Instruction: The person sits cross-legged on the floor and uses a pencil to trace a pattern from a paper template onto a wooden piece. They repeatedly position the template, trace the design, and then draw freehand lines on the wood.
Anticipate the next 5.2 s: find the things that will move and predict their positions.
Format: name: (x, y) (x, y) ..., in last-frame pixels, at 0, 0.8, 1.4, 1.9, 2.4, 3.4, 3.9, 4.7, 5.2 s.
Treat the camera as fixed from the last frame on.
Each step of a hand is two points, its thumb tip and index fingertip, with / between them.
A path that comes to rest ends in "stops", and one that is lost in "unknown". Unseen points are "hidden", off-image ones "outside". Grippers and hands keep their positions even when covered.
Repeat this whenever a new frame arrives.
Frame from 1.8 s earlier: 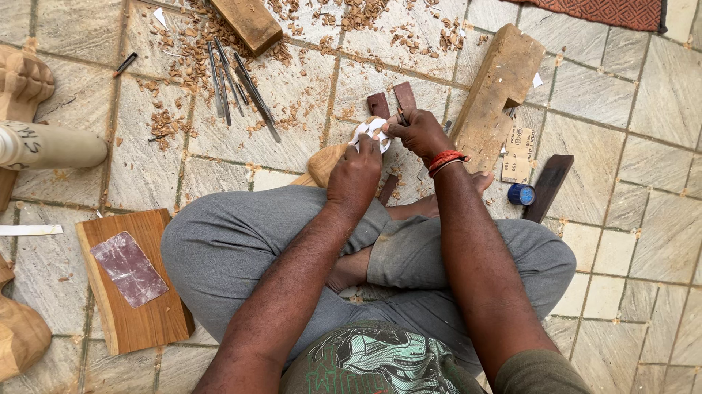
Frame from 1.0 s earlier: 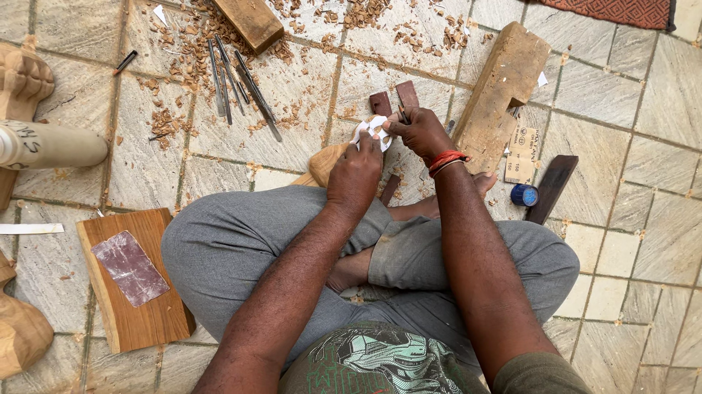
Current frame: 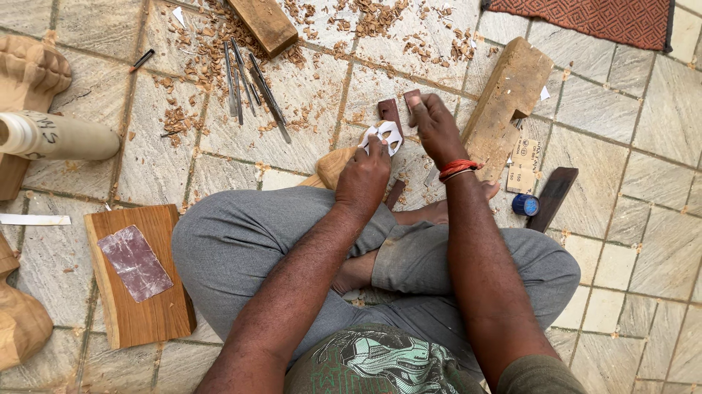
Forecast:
dark pencil: (412, 116) (415, 108) (401, 117) (407, 113) (408, 123) (414, 129) (414, 133) (412, 131) (429, 113)
right hand: (413, 99)/(410, 103) (404, 102)/(388, 105) (386, 118)/(388, 120) (395, 115)/(395, 118) (391, 126)/(394, 129) (399, 134)/(403, 135) (397, 140)/(403, 141) (397, 136)/(402, 137) (413, 112)/(411, 119)

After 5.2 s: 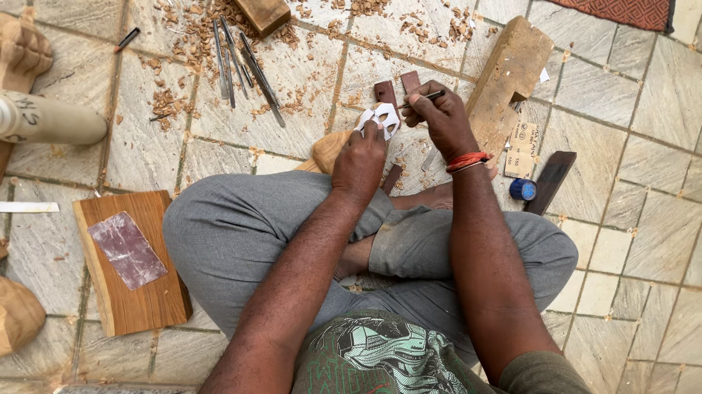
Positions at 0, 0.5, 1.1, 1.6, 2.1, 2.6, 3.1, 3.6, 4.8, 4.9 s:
white paper template: (380, 119) (374, 118) (367, 118) (364, 124) (369, 119) (373, 119) (370, 117) (386, 119) (326, 79) (325, 76)
dark pencil: (426, 98) (401, 107) (385, 107) (370, 109) (394, 100) (394, 109) (376, 117) (474, 84) (404, 93) (401, 94)
curved wooden furniture leg: (329, 152) (329, 151) (329, 150) (330, 148) (328, 149) (332, 148) (330, 151) (346, 145) (348, 142) (350, 140)
left hand: (365, 147)/(372, 131) (366, 145)/(368, 139) (375, 152)/(366, 144) (373, 145)/(369, 131) (368, 145)/(372, 124) (377, 141)/(371, 140) (374, 148)/(371, 135) (344, 102)/(333, 86) (343, 116)/(333, 116) (346, 121)/(336, 125)
right hand: (410, 98)/(407, 105) (387, 108)/(393, 111) (374, 108)/(382, 106) (359, 114)/(370, 111) (376, 104)/(383, 110) (381, 114)/(386, 115) (369, 126)/(375, 125) (477, 75)/(464, 78) (390, 96)/(389, 99) (390, 96)/(388, 97)

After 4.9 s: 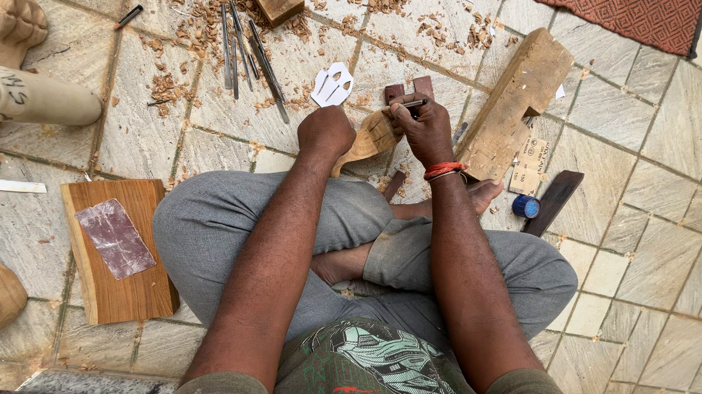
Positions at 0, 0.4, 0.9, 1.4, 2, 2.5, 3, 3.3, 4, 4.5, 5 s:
dark pencil: (407, 105) (406, 104) (428, 96) (415, 101) (415, 104) (410, 97) (396, 73) (409, 90) (405, 118) (396, 116) (397, 120)
curved wooden furniture leg: (351, 147) (352, 146) (340, 129) (328, 123) (327, 121) (327, 120) (327, 116) (327, 114) (321, 143) stops
left hand: (349, 126)/(338, 129) (351, 126)/(339, 133) (365, 143)/(335, 117) (355, 132)/(340, 97) (352, 130)/(344, 95) (351, 129)/(345, 92) (350, 129)/(343, 91) (352, 132)/(346, 96) (354, 161)/(350, 125) stops
right hand: (395, 106)/(394, 107) (391, 105)/(393, 107) (414, 93)/(414, 96) (404, 103)/(405, 102) (400, 109)/(403, 109) (395, 101)/(399, 101) (381, 77)/(383, 75) (393, 95)/(396, 97) (398, 114)/(395, 112) (389, 112)/(388, 111) (392, 115)/(389, 115)

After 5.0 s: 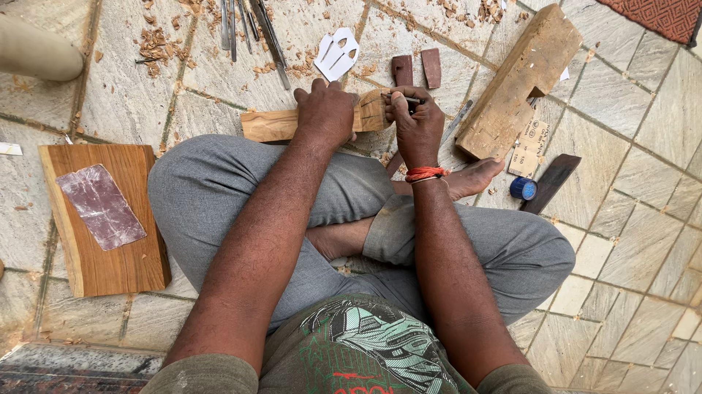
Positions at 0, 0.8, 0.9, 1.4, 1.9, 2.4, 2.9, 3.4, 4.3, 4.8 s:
dark pencil: (401, 98) (403, 99) (424, 96) (403, 106) (406, 105) (406, 105) (407, 105) (408, 109) (409, 111) (424, 104)
right hand: (397, 93)/(394, 92) (396, 94)/(392, 96) (422, 89)/(416, 88) (397, 100)/(395, 99) (397, 99)/(395, 99) (397, 100)/(396, 101) (400, 101)/(398, 100) (399, 102)/(398, 104) (401, 104)/(400, 105) (418, 96)/(416, 97)

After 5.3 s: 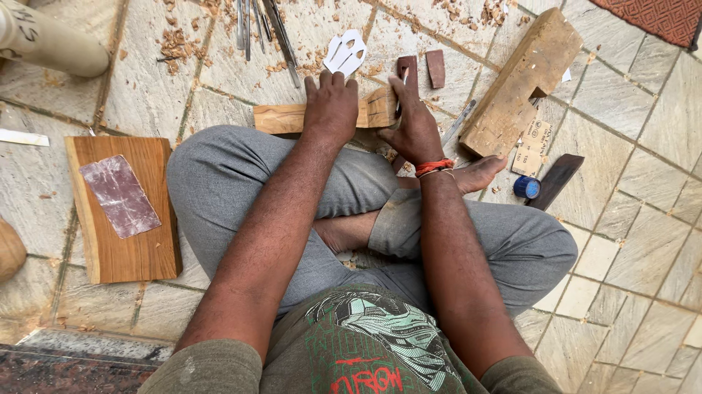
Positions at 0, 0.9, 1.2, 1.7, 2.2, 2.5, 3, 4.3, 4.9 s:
dark pencil: (404, 81) (462, 240) (423, 235) (414, 241) (405, 250) (402, 251) (402, 251) (413, 248) (406, 250)
curved wooden furniture leg: (327, 114) (390, 145) (393, 153) stops
left hand: (341, 111)/(347, 84) (369, 128)/(385, 121) (373, 136)/(401, 144) (376, 138)/(392, 142) (375, 142)/(390, 143) (377, 142)/(394, 145) (377, 142)/(391, 142) (377, 142)/(383, 135) (378, 142)/(390, 144)
right hand: (376, 135)/(391, 78) (476, 245)/(452, 220) (417, 228)/(414, 221) (400, 234)/(409, 234) (392, 244)/(399, 244) (389, 244)/(396, 245) (389, 246)/(395, 245) (398, 241)/(405, 242) (392, 244)/(399, 245)

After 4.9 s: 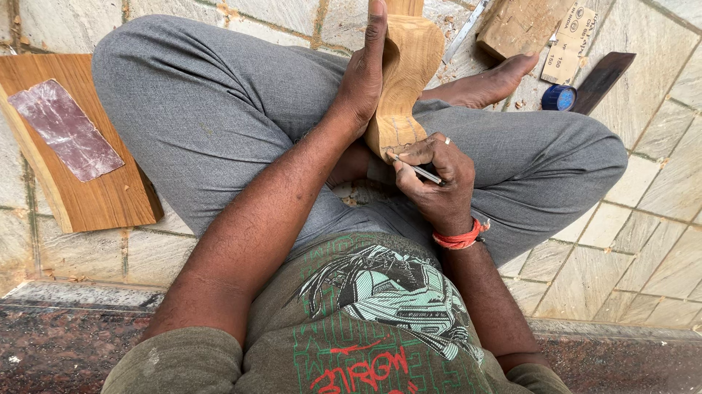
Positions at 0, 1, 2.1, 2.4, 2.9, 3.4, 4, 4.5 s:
dark pencil: (416, 169) (416, 168) (418, 178) (468, 174) (437, 173) (437, 175) (439, 180) (437, 174)
left hand: (379, 29)/(398, 45) (379, 30)/(395, 41) (377, 29)/(393, 38) (361, 24)/(419, 42) (372, 26)/(417, 42) (378, 29)/(399, 27) (376, 34)/(419, 39) (374, 31)/(420, 40)
right hand: (399, 162)/(407, 162) (400, 161)/(409, 161) (402, 171)/(414, 173) (450, 165)/(459, 166) (421, 166)/(432, 164) (419, 167)/(428, 166) (419, 173)/(430, 173) (418, 166)/(427, 166)

